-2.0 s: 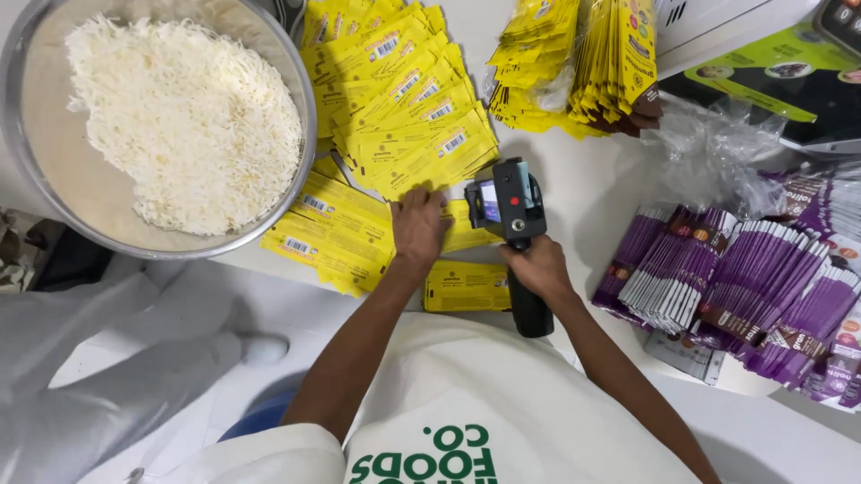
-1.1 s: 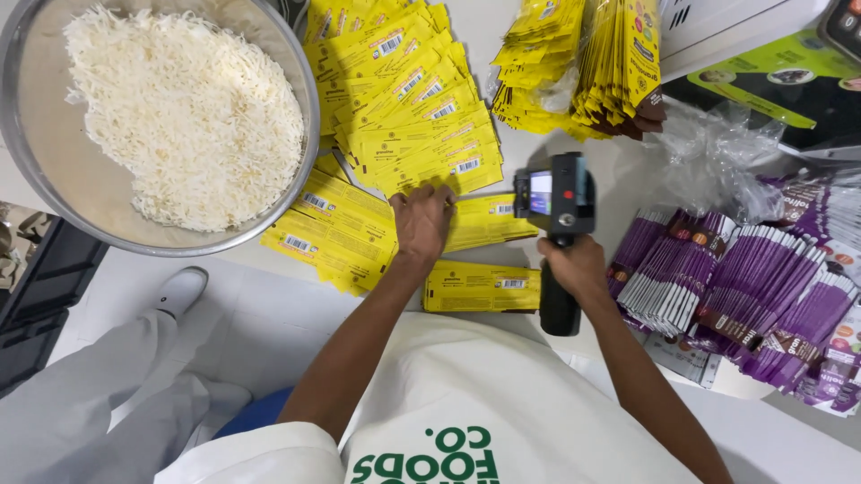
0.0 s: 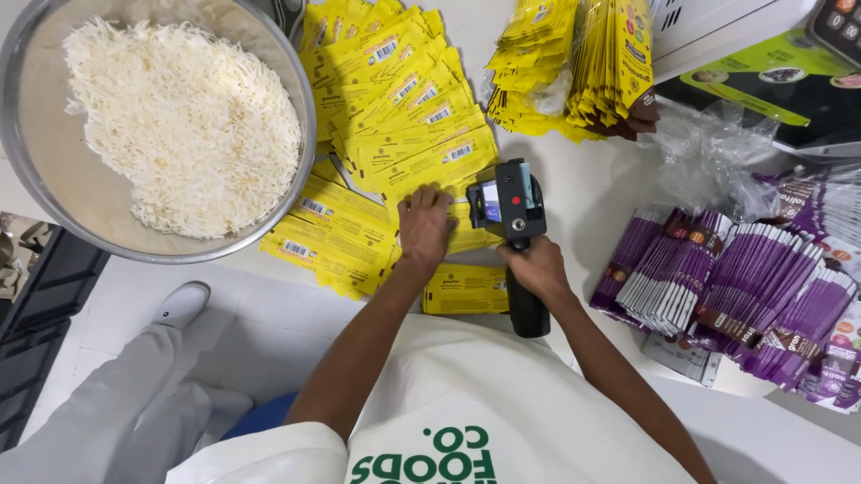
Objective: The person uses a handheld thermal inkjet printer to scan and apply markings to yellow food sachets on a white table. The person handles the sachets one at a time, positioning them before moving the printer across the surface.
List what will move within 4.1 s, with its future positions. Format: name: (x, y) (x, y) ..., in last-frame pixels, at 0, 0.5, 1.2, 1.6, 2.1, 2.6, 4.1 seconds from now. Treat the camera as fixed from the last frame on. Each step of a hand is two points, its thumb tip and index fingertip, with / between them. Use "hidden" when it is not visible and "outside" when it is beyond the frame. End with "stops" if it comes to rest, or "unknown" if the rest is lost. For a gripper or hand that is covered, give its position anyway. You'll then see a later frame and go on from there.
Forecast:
black handheld inkjet printer: (517, 229) (547, 228) (537, 229) (555, 226) (577, 228) (517, 232) (523, 233)
yellow sachet: (464, 225) (448, 170) hidden hidden hidden hidden hidden
yellow sachet: hidden (472, 224) (446, 172) (446, 175) hidden hidden hidden
yellow sachet: hidden hidden hidden (476, 223) (455, 168) (449, 182) hidden
left hand: (455, 222)/(450, 205) (432, 196)/(427, 181) (441, 203)/(438, 194) (449, 221)/(446, 216) (436, 176)/(433, 166) (453, 222)/(446, 208) (455, 223)/(448, 211)
right hand: (496, 250)/(509, 254) (523, 247)/(534, 254) (511, 252)/(524, 256) (527, 248)/(541, 251) (551, 252)/(542, 251) (496, 255)/(511, 255) (502, 252)/(518, 254)

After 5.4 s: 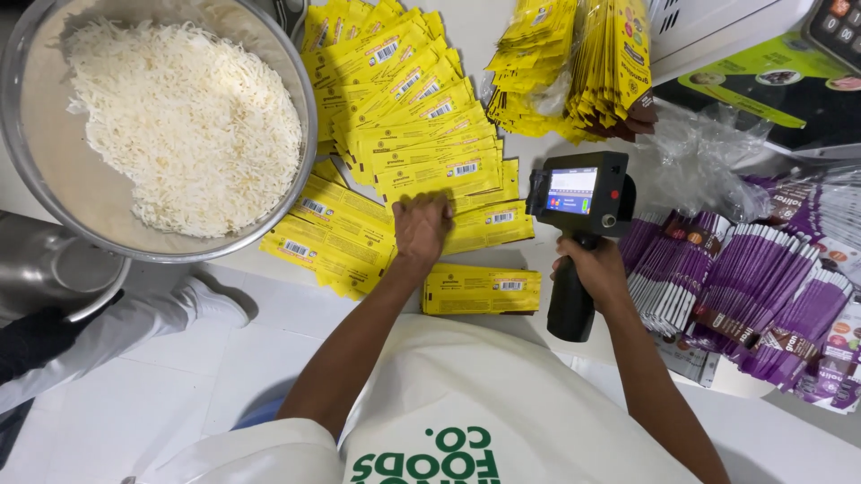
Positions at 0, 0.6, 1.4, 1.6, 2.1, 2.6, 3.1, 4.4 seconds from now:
black handheld inkjet printer: (580, 226) (518, 232) (582, 235) (575, 237) (521, 241) (554, 238) (578, 241) (602, 264)
yellow sachet: (444, 180) (439, 153) (443, 115) (444, 124) stops
yellow sachet: hidden hidden (479, 227) (479, 227) (479, 227) (447, 178) (444, 179) hidden
yellow sachet: hidden hidden hidden hidden hidden (480, 238) (480, 210) (412, 159)
left hand: (450, 228)/(445, 221) (452, 227)/(447, 217) (437, 168)/(439, 159) (455, 221)/(450, 211) (464, 232)/(458, 222) (440, 209)/(434, 189) (444, 214)/(440, 210) (471, 308)/(471, 264)
right hand: (547, 245)/(553, 253) (497, 256)/(514, 252) (549, 258)/(570, 251) (541, 258)/(558, 257) (499, 262)/(511, 274) (526, 260)/(538, 266) (546, 259)/(565, 263) (571, 277)/(589, 273)

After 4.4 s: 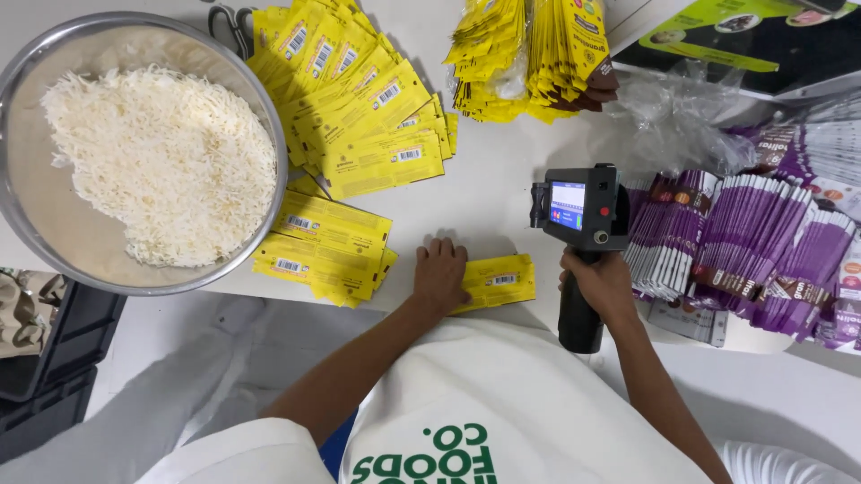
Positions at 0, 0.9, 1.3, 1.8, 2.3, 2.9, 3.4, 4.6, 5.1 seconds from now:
black handheld inkjet printer: (583, 237) (554, 274) (574, 284) (545, 285) (579, 281) (563, 276) (599, 289) (529, 281) (603, 285)
stack of yellow sachets: (482, 284) (494, 265) (503, 262) (495, 279) stops
yellow sachet: hidden hidden hidden hidden (496, 265) (457, 212) (464, 215) stops
yellow sachet: hidden hidden hidden hidden hidden hidden (494, 259) (432, 198) (432, 198)
left hand: (467, 300)/(460, 257) (469, 260)/(471, 242) (469, 289)/(479, 234) (465, 268)/(464, 253) (462, 258)/(458, 253) (471, 267)/(466, 234) (464, 264)/(464, 250) (469, 263)/(466, 249) (463, 264)/(458, 253)
right hand: (553, 254)/(573, 248) (529, 289)/(543, 311) (543, 300)/(563, 308) (520, 303)/(533, 319) (543, 300)/(560, 314) (538, 296)/(550, 312) (569, 305)/(583, 311) (508, 304)/(522, 307) (569, 306)/(585, 307)

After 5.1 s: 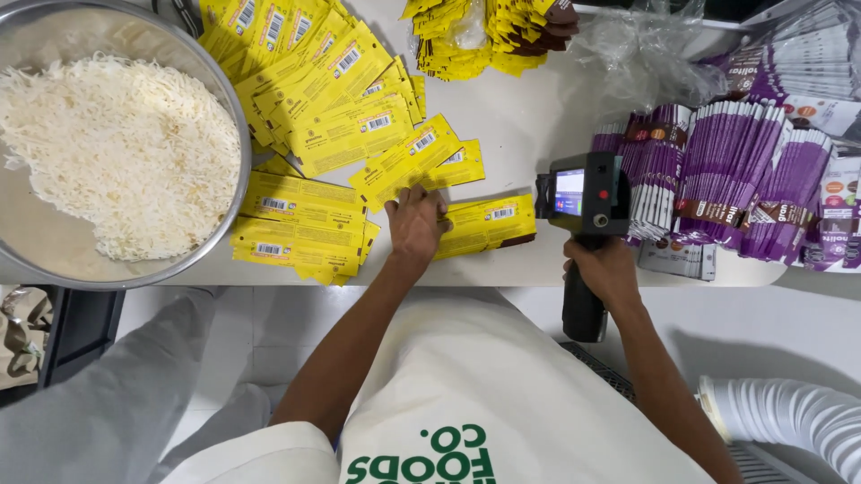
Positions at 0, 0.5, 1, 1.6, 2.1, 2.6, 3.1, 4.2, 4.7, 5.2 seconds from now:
black handheld inkjet printer: (587, 223) (520, 228) (566, 223) (556, 217) (514, 226) (577, 219) (519, 228) (535, 225) (554, 217) (539, 220)
yellow sachet: hidden (466, 224) (452, 180) (420, 162) hidden hidden hidden hidden hidden hidden
yellow sachet: hidden hidden hidden (475, 220) (406, 148) (406, 148) (406, 148) hidden hidden hidden
yellow sachet: hidden hidden hidden hidden hidden hidden hidden hidden (475, 219) (418, 154)
left hand: (447, 225)/(440, 214) (448, 224)/(443, 212) (411, 195)/(405, 190) (446, 223)/(441, 216) (448, 226)/(442, 210) (445, 225)/(439, 214) (442, 226)/(436, 212) (435, 213)/(432, 199) (442, 225)/(436, 214) (432, 208)/(428, 198)
right hand: (555, 249)/(572, 249) (495, 252)/(512, 260) (534, 247)/(546, 257) (529, 242)/(541, 246) (496, 249)/(508, 254) (547, 244)/(564, 251) (494, 251)/(510, 257) (510, 243)/(525, 259) (529, 243)/(541, 252) (511, 243)/(522, 251)

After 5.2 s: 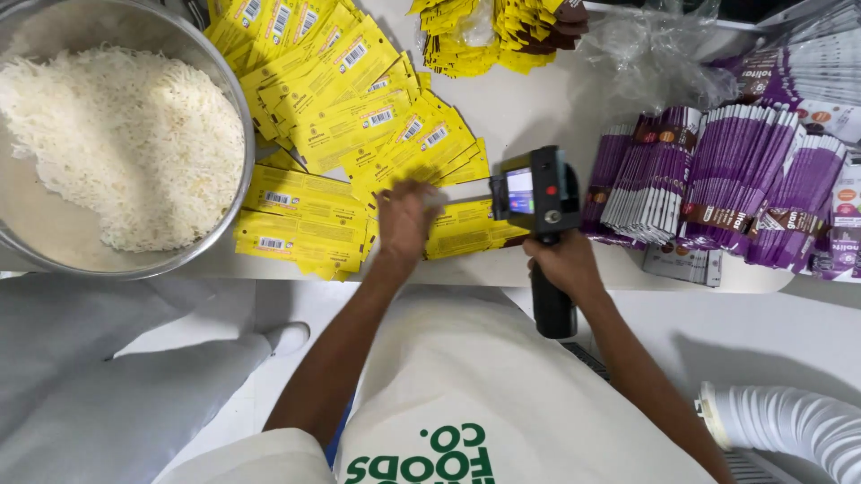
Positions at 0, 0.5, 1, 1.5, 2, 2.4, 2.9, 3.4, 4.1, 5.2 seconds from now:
black handheld inkjet printer: (542, 222) (560, 219) (546, 224) (557, 218) (546, 222) (536, 223) (547, 219) (577, 218) (541, 223) (579, 219)
yellow sachet: hidden (480, 219) (426, 154) (419, 148) (419, 148) (419, 148) (419, 148) (419, 148) hidden hidden
yellow sachet: hidden hidden hidden (478, 219) (434, 185) (421, 176) (421, 176) (421, 176) hidden hidden
yellow sachet: hidden hidden hidden hidden hidden hidden (475, 220) (479, 215) (416, 156) hidden
yellow sachet: hidden hidden hidden hidden hidden hidden hidden hidden (474, 220) (421, 158)
left hand: (435, 206)/(431, 197) (444, 222)/(440, 213) (430, 200)/(428, 193) (441, 224)/(439, 214) (431, 205)/(428, 190) (452, 223)/(440, 186) (449, 220)/(448, 207) (450, 213)/(454, 206) (449, 228)/(445, 217) (449, 215)/(448, 210)
right hand: (513, 244)/(524, 252) (531, 246)/(545, 248) (524, 249)/(534, 252) (528, 247)/(541, 249) (518, 244)/(530, 255) (515, 242)/(526, 256) (518, 247)/(534, 251) (548, 240)/(563, 249) (517, 246)/(533, 255) (554, 242)/(565, 251)

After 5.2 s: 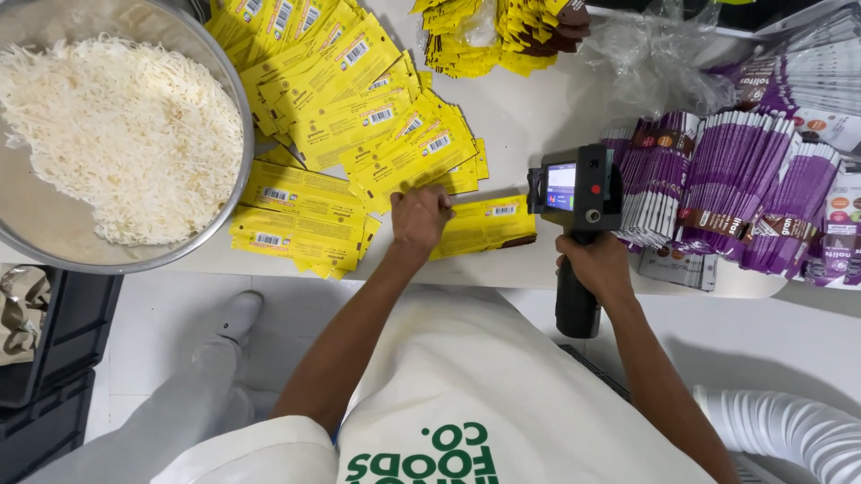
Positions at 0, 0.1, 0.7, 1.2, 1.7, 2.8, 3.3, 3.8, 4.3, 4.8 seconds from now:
black handheld inkjet printer: (579, 221) (574, 224) (545, 223) (517, 230) (577, 220) (563, 222) (515, 230) (532, 228) (565, 228) (534, 226)
yellow sachet: (479, 218) (472, 191) (416, 153) hidden hidden hidden hidden hidden hidden hidden
yellow sachet: hidden hidden (474, 220) (424, 163) (424, 163) hidden hidden hidden hidden hidden
yellow sachet: hidden hidden hidden hidden (479, 218) (412, 153) hidden hidden hidden hidden
yellow sachet: hidden hidden hidden hidden hidden (478, 215) (415, 159) hidden hidden hidden
yellow sachet: hidden hidden hidden hidden hidden hidden (463, 225) (414, 160) (412, 160) hidden
yellow sachet: hidden hidden hidden hidden hidden hidden hidden (467, 223) (466, 188) (420, 152)
left hand: (448, 214)/(447, 210) (433, 199)/(432, 193) (448, 227)/(443, 213) (450, 222)/(448, 209) (444, 216)/(445, 209) (443, 224)/(440, 219) (447, 227)/(440, 217) (446, 219)/(440, 204) (423, 203)/(419, 198) (448, 221)/(445, 210)
right hand: (553, 243)/(564, 253) (548, 243)/(559, 252) (519, 249)/(534, 256) (496, 253)/(511, 254) (547, 243)/(567, 244) (537, 245)/(549, 252) (494, 253)/(511, 257) (507, 250)/(523, 260) (535, 247)/(550, 257) (508, 250)/(526, 256)

